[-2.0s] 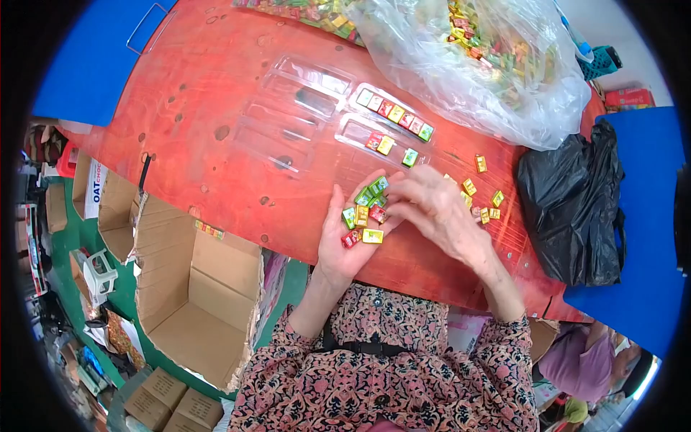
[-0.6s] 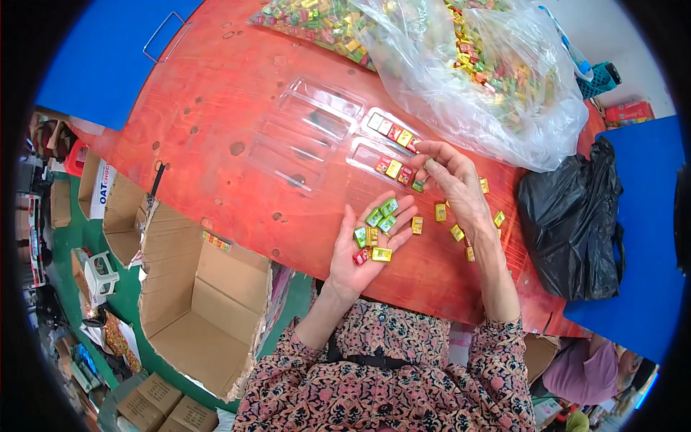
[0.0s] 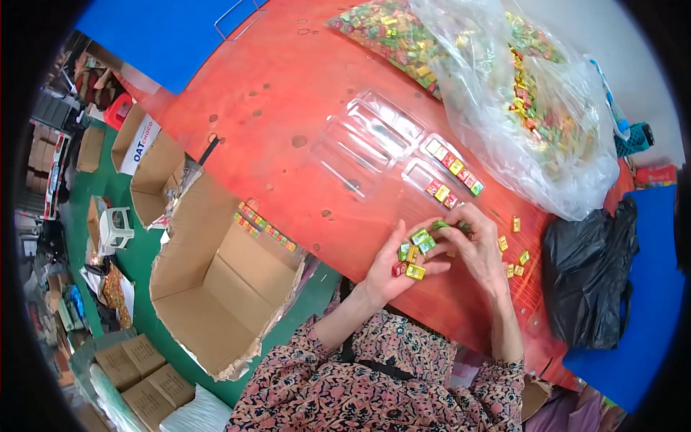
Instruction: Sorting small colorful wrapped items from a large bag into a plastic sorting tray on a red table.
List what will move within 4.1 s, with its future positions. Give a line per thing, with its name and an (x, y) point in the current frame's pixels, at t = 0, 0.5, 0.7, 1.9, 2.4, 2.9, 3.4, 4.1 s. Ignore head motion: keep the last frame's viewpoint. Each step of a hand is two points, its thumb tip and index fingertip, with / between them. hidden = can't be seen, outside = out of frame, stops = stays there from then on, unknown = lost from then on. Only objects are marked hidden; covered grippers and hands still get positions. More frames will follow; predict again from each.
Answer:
handful of colorful wrapped candies: (413, 253) (397, 246) (401, 250) (389, 233) (389, 232) (385, 229) (379, 227) (374, 218)
green wrapped candy: (438, 226) (461, 205) (437, 220) (421, 180) stops
green wrapped candy: (463, 227) (486, 205) (463, 216) hidden hidden (452, 187) (423, 215) hidden
yellow wrapped candy: (416, 271) (397, 273) hidden hidden hidden hidden hidden hidden
left hand: (397, 219)/(436, 219) (390, 216)/(419, 221) (407, 225)/(423, 225) (392, 211)/(406, 211) (391, 210)/(406, 212) (374, 202)/(401, 205) (354, 198)/(401, 203) (351, 199)/(397, 199)
right hand: (446, 228)/(449, 223) (470, 201)/(468, 197) (448, 212)/(445, 210) (425, 174)/(425, 167) (424, 181)/(422, 172) (453, 185)/(446, 170) (408, 218)/(402, 210) (377, 264)/(377, 253)

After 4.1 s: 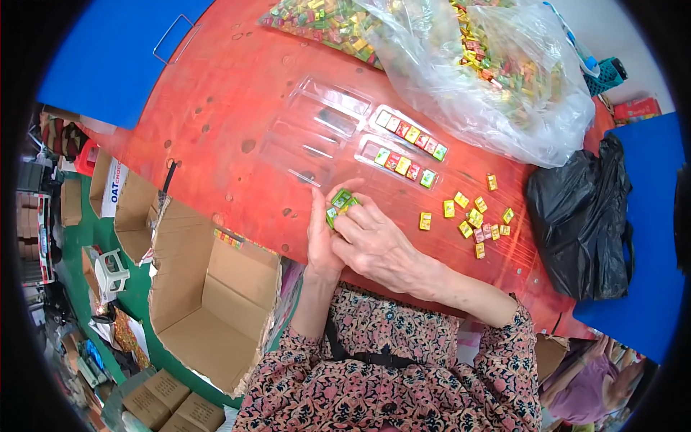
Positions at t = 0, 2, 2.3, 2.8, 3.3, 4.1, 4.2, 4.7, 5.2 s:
handful of colorful wrapped candies: (339, 206) (361, 213) (363, 207) stops
yellow wrapped candy: hidden (370, 240) (369, 236) (370, 191) (371, 149) stops
left hand: (312, 191)/(359, 182) (330, 191)/(369, 176) (331, 189)/(373, 174) stops
right hand: (349, 253)/(347, 241) (381, 222)/(380, 209) (374, 245)/(375, 229) (384, 158)/(370, 146) (391, 146)/(385, 139) (446, 168)/(442, 161) (448, 166)/(444, 164) (463, 182)/(452, 189) (454, 220)/(455, 200)

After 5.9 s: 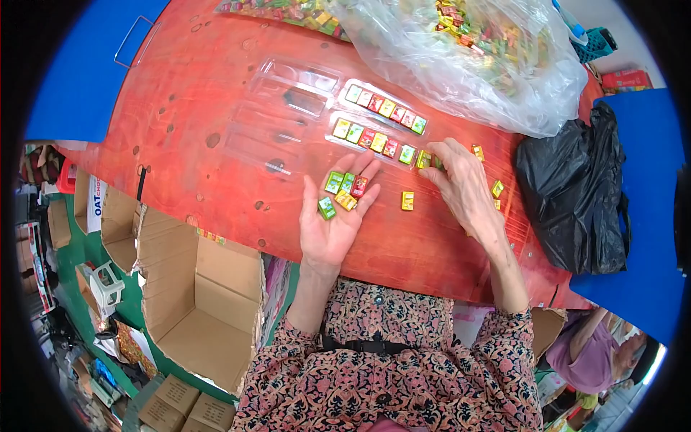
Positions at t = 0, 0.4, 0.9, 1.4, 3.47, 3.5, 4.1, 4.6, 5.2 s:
handful of colorful wrapped candies: (342, 192) (345, 192) (344, 192) hidden (350, 200) (353, 200) (392, 218) (379, 212) (409, 237)
green wrapped candy: (436, 162) (433, 158) (430, 153) (426, 155) (424, 197) (423, 196) (422, 210) (428, 217) (435, 225)
yellow wrapped candy: (407, 200) (407, 200) (407, 200) (407, 200) (412, 197) (412, 196) (413, 215) hidden hidden
right hand: (428, 172)/(432, 150) (421, 169)/(419, 150) (422, 162)/(420, 142) (417, 162)/(419, 144) (410, 209)/(415, 189) (409, 209)/(414, 188) (423, 223)/(423, 206) (571, 207)/(581, 192) (437, 235)/(437, 220)

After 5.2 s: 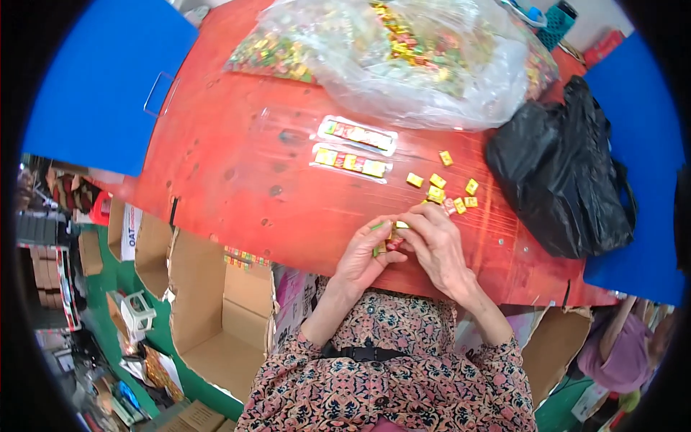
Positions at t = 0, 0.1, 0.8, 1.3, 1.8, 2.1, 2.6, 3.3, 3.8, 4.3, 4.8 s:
handful of colorful wrapped candies: (387, 241) (373, 238) (377, 228) (375, 222) (373, 227) (371, 225) (367, 223) (367, 227) (371, 227) (383, 232) (377, 238)
green wrapped candy: (402, 225) (408, 225) (401, 229) (419, 228) hidden hidden hidden hidden hidden (433, 209) (422, 221)
yellow wrapped candy: hidden hidden (385, 221) (380, 213) (382, 217) (379, 218) (374, 219) (371, 217) (375, 218) hidden hidden
yellow wrapped candy: (436, 194) (436, 194) (436, 194) (436, 194) (436, 194) (436, 194) (436, 194) (429, 193) (432, 197) (410, 213) (398, 224)
left hand: (383, 222)/(396, 217) (370, 219)/(389, 214) (362, 205)/(396, 196) (351, 201)/(389, 190) (350, 204)/(394, 196) unknown
right hand: (406, 233)/(402, 219) (409, 230)/(408, 218) (398, 236)/(398, 221) (419, 223)/(409, 217) (378, 251)/(376, 233) (379, 255)/(373, 232) (374, 250)/(377, 246) (439, 193)/(441, 186) (438, 199)/(441, 191) (416, 216)/(421, 212) (405, 227)/(406, 220)

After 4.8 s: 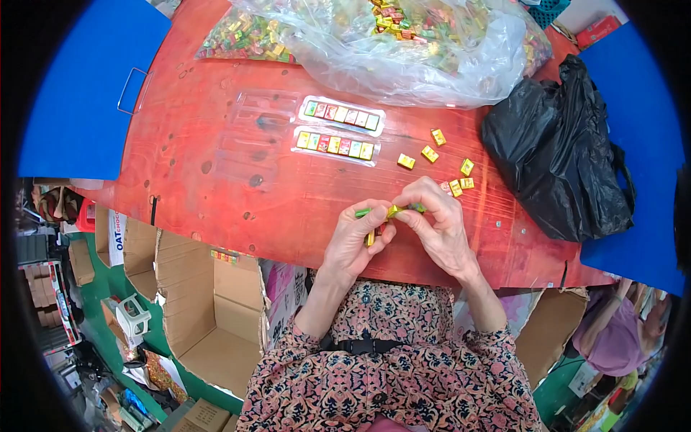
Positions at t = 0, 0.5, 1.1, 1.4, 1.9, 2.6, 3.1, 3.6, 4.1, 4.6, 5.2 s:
handful of colorful wrapped candies: (369, 227) (364, 222) (383, 226) (365, 218) (362, 223) (339, 225) (225, 182) (246, 105) (262, 106) (260, 104) (256, 100)
green wrapped candy: (418, 207) (421, 208) (430, 220) (414, 219) (411, 216) (390, 209) (307, 93) hidden hidden hidden hidden
yellow wrapped candy: (392, 212) (387, 208) hidden hidden hidden (369, 216) (287, 100) (282, 106) (279, 113) stops
left hand: (379, 206)/(388, 207) (372, 199)/(380, 202) (402, 209)/(402, 211) (385, 209)/(384, 209) (384, 209)/(384, 211) (362, 211)/(362, 210) (243, 163)/(244, 160) (254, 103)/(253, 101) (263, 110)/(261, 107) (265, 106)/(264, 106) (264, 100)/(258, 99)
right hand: (400, 215)/(401, 207) (404, 211)/(403, 200) (424, 223)/(418, 218) (406, 221)/(401, 219) (404, 219)/(402, 215) (376, 216)/(375, 210) (293, 104)/(298, 97) (285, 111)/(288, 104) (289, 107)/(288, 104) (291, 107)/(293, 104) (411, 12)/(405, 6)

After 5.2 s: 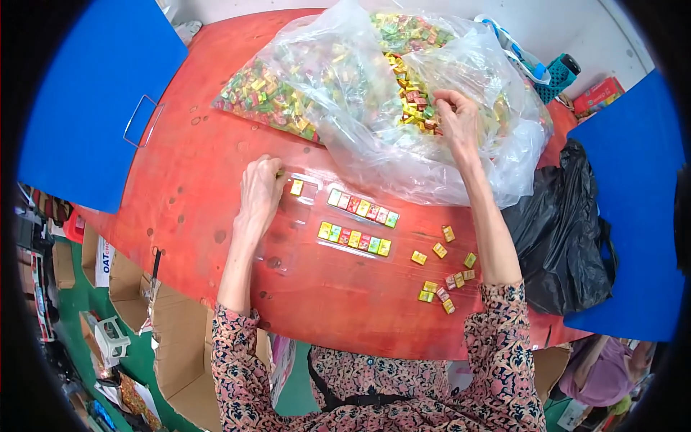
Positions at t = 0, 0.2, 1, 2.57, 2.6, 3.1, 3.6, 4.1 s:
handful of colorful wrapped candies: (279, 174) (324, 142) hidden (351, 132) (351, 132) (352, 124) stops
left hand: (287, 175)/(281, 173) (337, 142)/(334, 134) (376, 118)/(374, 114) (360, 110)/(357, 106) stops
right hand: (439, 101)/(433, 93) (427, 100)/(424, 95) (419, 103)/(418, 98) (397, 92)/(391, 86) (396, 93)/(389, 87) (395, 101)/(400, 97) (400, 102)/(402, 99) (397, 100)/(397, 96)

